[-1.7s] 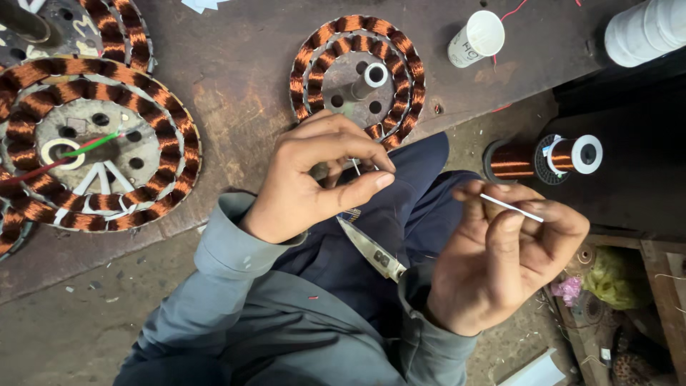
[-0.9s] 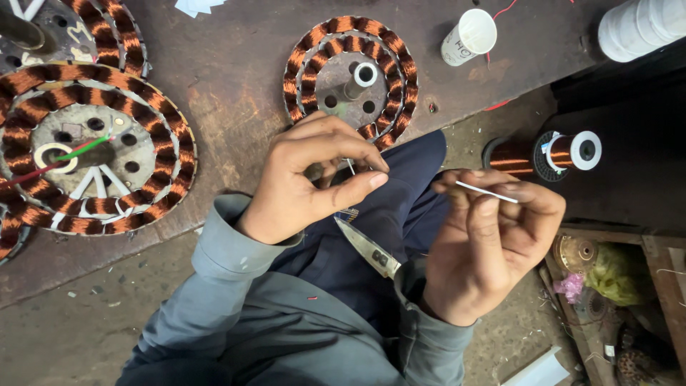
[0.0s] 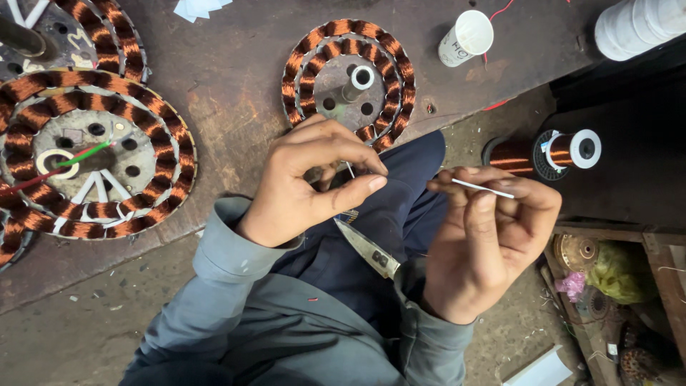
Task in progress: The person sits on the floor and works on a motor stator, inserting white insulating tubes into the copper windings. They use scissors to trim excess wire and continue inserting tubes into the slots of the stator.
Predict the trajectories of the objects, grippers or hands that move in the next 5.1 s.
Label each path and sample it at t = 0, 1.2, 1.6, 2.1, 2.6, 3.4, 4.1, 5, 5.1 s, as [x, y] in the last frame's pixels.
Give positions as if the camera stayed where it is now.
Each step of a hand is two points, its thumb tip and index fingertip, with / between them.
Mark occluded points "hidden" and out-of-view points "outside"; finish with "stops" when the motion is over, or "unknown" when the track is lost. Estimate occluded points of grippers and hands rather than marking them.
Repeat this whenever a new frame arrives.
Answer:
white insulating tube: [482, 189] [476, 190] [452, 191] [404, 179] [401, 172] [394, 162] [388, 153] stops
left hand: [379, 182]/[376, 170] [379, 185]/[377, 170] [379, 187]/[377, 172] [379, 189]/[376, 166] [367, 169]/[371, 131] [368, 144]/[373, 105] [379, 145]/[383, 119] [375, 149]/[379, 129] [375, 148]/[378, 130]
right hand: [487, 194]/[500, 192] [485, 196]/[488, 194] [451, 194]/[469, 194] [402, 187]/[423, 183] [435, 195]/[442, 203] [495, 49]/[503, 39] [488, 49]/[471, 26] [491, 24]/[499, 17] [495, 31]/[499, 20]

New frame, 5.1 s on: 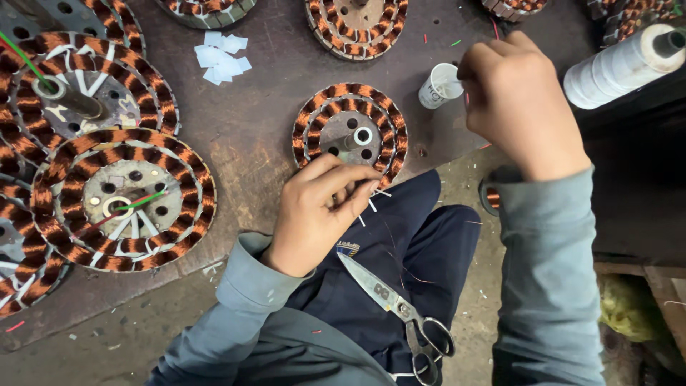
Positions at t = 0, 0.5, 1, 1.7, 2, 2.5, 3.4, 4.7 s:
white insulating tube: [452, 83] [543, 180] [549, 225] [427, 152] [426, 156] [425, 155] [426, 157] [457, 195]
left hand: [373, 187]/[374, 171] [375, 204]/[374, 188] [394, 201]/[393, 183] [382, 199]/[381, 182] [349, 178]/[346, 161] [326, 166]/[326, 157] [378, 218]/[378, 205] [398, 197]/[393, 187]
right hand: [469, 87]/[471, 79] [539, 177]/[541, 176] [532, 229]/[547, 227] [413, 154]/[423, 151] [414, 162]/[427, 152] [411, 159]/[425, 152] [411, 159]/[425, 155] [447, 203]/[456, 195]

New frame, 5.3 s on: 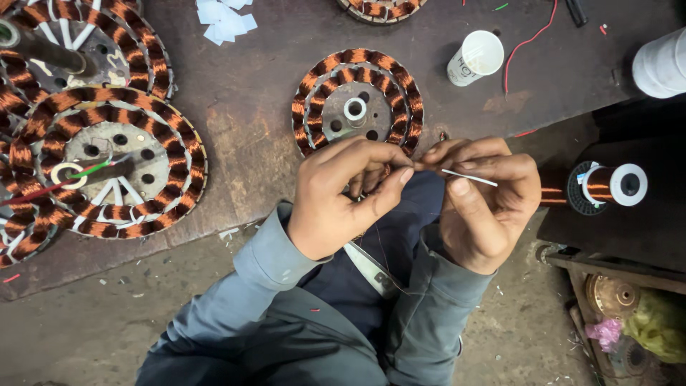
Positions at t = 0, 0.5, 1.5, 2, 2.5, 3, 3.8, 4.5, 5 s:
white insulating tube: [469, 177] [464, 180] [463, 178] [433, 172] [421, 173] [415, 171] [448, 182] [413, 179] [389, 172]
left hand: [407, 174]/[401, 160] [404, 173]/[400, 160] [404, 173]/[398, 157] [402, 175]/[399, 158] [393, 187]/[396, 145] [381, 167]/[381, 139] [387, 180]/[387, 151] [386, 182]/[393, 149] [386, 213]/[405, 191]
right hand: [455, 183]/[469, 178] [450, 183]/[465, 182] [450, 183]/[464, 180] [423, 180]/[431, 175] [413, 183]/[420, 172] [401, 179]/[411, 167] [434, 185]/[452, 183] [405, 191]/[428, 172] [424, 231]/[435, 233]

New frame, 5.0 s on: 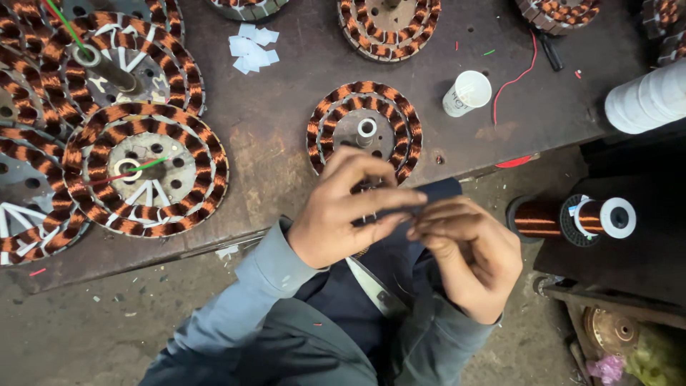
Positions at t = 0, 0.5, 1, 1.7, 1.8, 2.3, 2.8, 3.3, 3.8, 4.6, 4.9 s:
white insulating tube: [396, 183] [375, 177] [381, 174] [377, 190] [376, 193] [374, 205] [384, 195] [383, 191] [386, 194] stops
left hand: [393, 219]/[411, 197] [384, 228]/[388, 208] [373, 214]/[381, 197] [376, 208]/[372, 194] [376, 211]/[371, 192] [368, 261]/[391, 241] [372, 265]/[384, 242] [367, 262]/[382, 236] [360, 255]/[378, 222] [371, 255]/[389, 220] [381, 247]/[389, 211]
right hand: [428, 233]/[437, 235] [382, 199]/[389, 180] [388, 184]/[396, 172] [388, 182]/[393, 171] [387, 179]/[392, 171] [387, 243]/[387, 209] [389, 204]/[399, 198] [389, 196]/[395, 192] [389, 198]/[397, 195] [390, 201]/[397, 195] [390, 204]/[397, 190]

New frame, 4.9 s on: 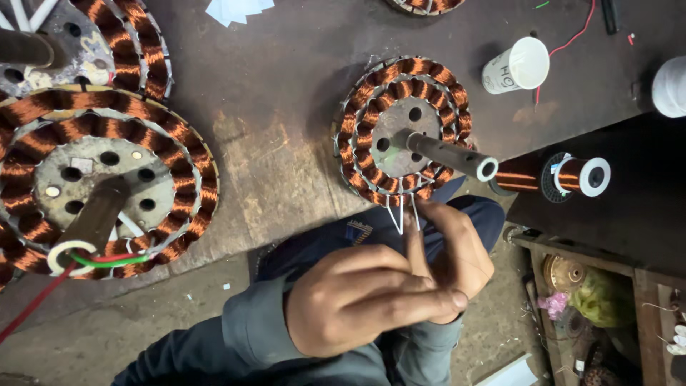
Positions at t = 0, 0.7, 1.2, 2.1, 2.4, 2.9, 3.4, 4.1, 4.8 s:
white insulating tube: [415, 212] [420, 216] [412, 217] [425, 227] [427, 229] [415, 221] [415, 222] [410, 211] [414, 211]
left hand: [425, 311]/[457, 293] [391, 226]/[401, 180] [387, 230]/[400, 199] [392, 224]/[400, 204] [393, 226]/[399, 205] [411, 328]/[443, 309] [392, 294]/[391, 267] [411, 309]/[405, 292] [411, 309]/[407, 289]
right hand: [415, 218]/[429, 205] [419, 221]/[439, 209] [418, 259]/[426, 258] [440, 252]/[449, 255] [443, 253]/[450, 256] [415, 264]/[434, 263] [411, 221]/[430, 219] [405, 215]/[422, 221] [413, 213]/[427, 214]

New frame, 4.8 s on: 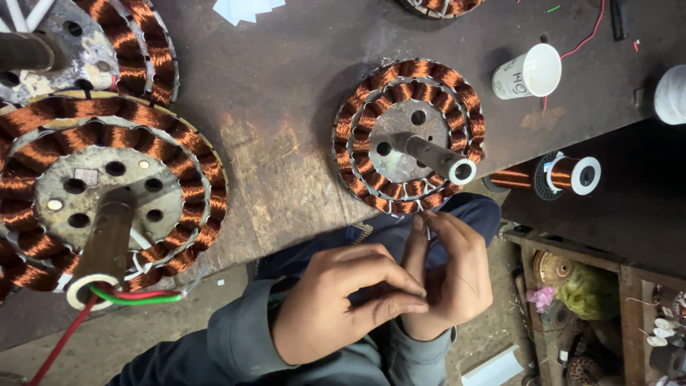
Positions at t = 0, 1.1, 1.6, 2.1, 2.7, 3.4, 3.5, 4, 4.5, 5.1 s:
white insulating tube: hidden hidden hidden [396, 232] [404, 241] [393, 246] [396, 252] [412, 208] [410, 204] [402, 201]
left hand: [421, 310]/[416, 290] [426, 309]/[432, 292] [362, 209]/[359, 173] [381, 224]/[378, 192] [378, 292]/[377, 265] [388, 293]/[394, 287] [387, 296]/[386, 295] [420, 338]/[405, 321] [422, 331]/[407, 312] [423, 327]/[405, 312]
right hand: [421, 214]/[436, 215] [419, 212]/[435, 211] [428, 212]/[436, 208] [382, 248]/[407, 248] [383, 259]/[400, 257] [416, 303]/[434, 308] [401, 291]/[419, 289] [416, 217]/[432, 225] [415, 213]/[433, 216] [406, 212]/[420, 205]

